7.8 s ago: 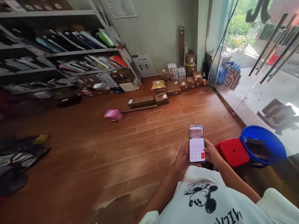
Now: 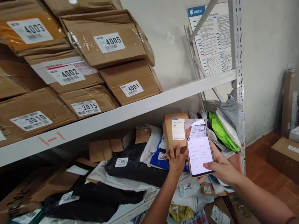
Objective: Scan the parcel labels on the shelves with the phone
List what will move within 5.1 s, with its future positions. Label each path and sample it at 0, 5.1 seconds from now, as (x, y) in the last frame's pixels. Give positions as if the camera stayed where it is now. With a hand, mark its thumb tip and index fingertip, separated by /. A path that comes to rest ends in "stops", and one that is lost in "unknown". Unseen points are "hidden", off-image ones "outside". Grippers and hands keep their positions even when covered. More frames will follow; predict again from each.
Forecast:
smartphone with scanning app: (199, 147) (86, 220)
brown cardboard box with blue-and-white label: (176, 132) (152, 82)
right hand: (201, 168)/(202, 133) (100, 203)/(102, 186)

